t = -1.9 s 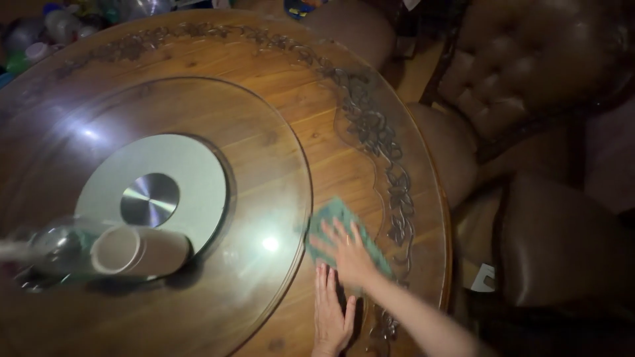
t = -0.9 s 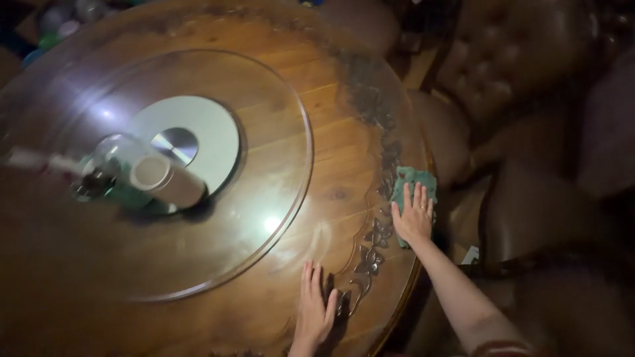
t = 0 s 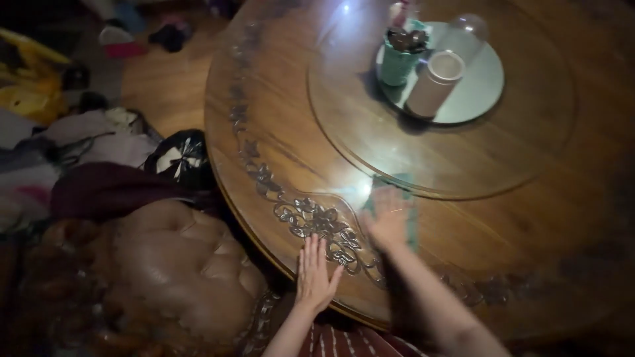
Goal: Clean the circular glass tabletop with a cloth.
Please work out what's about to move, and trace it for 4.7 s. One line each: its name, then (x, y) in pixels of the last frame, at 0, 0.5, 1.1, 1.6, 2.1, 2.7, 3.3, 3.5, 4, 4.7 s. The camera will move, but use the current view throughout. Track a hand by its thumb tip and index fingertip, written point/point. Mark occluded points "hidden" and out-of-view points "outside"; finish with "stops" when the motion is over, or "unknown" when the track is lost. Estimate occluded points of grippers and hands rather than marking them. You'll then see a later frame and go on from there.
green patterned cloth: (391, 210) (378, 224) (328, 212) (235, 121) (250, 143) (234, 111) (243, 97) (213, 122) (294, 230) (325, 252)
left hand: (342, 265)/(322, 237) (318, 265)/(295, 239) (263, 230)/(239, 215) (241, 179)/(217, 175) (234, 176)/(211, 172) (238, 175)/(214, 170) (240, 174)/(215, 168) (235, 171)/(210, 167) (331, 264)/(314, 238) (356, 293)/(339, 255)
right hand: (365, 212)/(378, 188) (350, 234)/(358, 205) (303, 225)/(312, 196) (216, 131)/(224, 110) (242, 159)/(234, 141) (241, 127)/(235, 124) (236, 120)/(233, 97) (209, 144)/(203, 122) (298, 273)/(282, 239) (316, 277)/(308, 250)

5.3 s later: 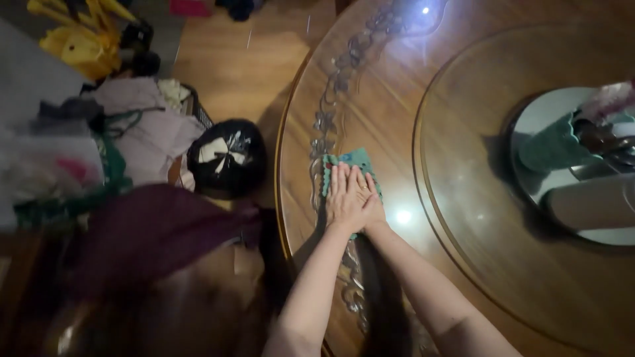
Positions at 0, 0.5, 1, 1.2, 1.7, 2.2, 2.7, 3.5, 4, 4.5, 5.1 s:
green patterned cloth: (350, 180) (343, 237) outside outside outside outside outside (473, 288) (511, 306) (490, 306) outside
round glass turntable: (585, 164) (585, 164) (585, 164) (585, 164) (585, 164) (585, 164) (585, 164) (606, 175) (608, 181) (605, 187) outside
left hand: (375, 196)/(352, 165) (380, 264)/(348, 236) outside outside outside outside outside outside outside outside outside
right hand: (332, 223)/(324, 196) (340, 273)/(326, 246) outside outside outside outside outside/(427, 345) (512, 289)/(509, 281) (559, 307)/(542, 295) (535, 318)/(528, 317) outside

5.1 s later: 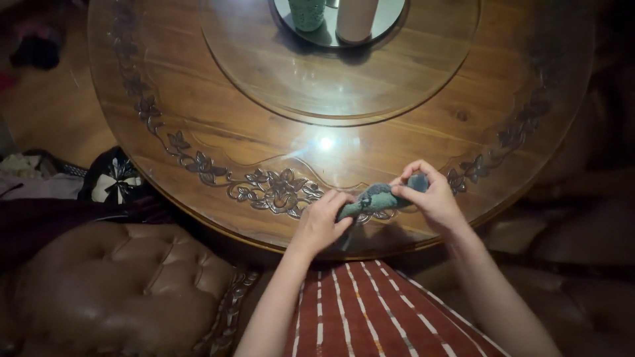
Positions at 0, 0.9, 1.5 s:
green patterned cloth: (377, 200) (309, 211) (448, 179)
left hand: (351, 217)/(352, 199) (268, 250)/(260, 229) (314, 227)/(311, 200)
right hand: (397, 187)/(404, 179) (325, 225)/(303, 200) (432, 162)/(458, 149)

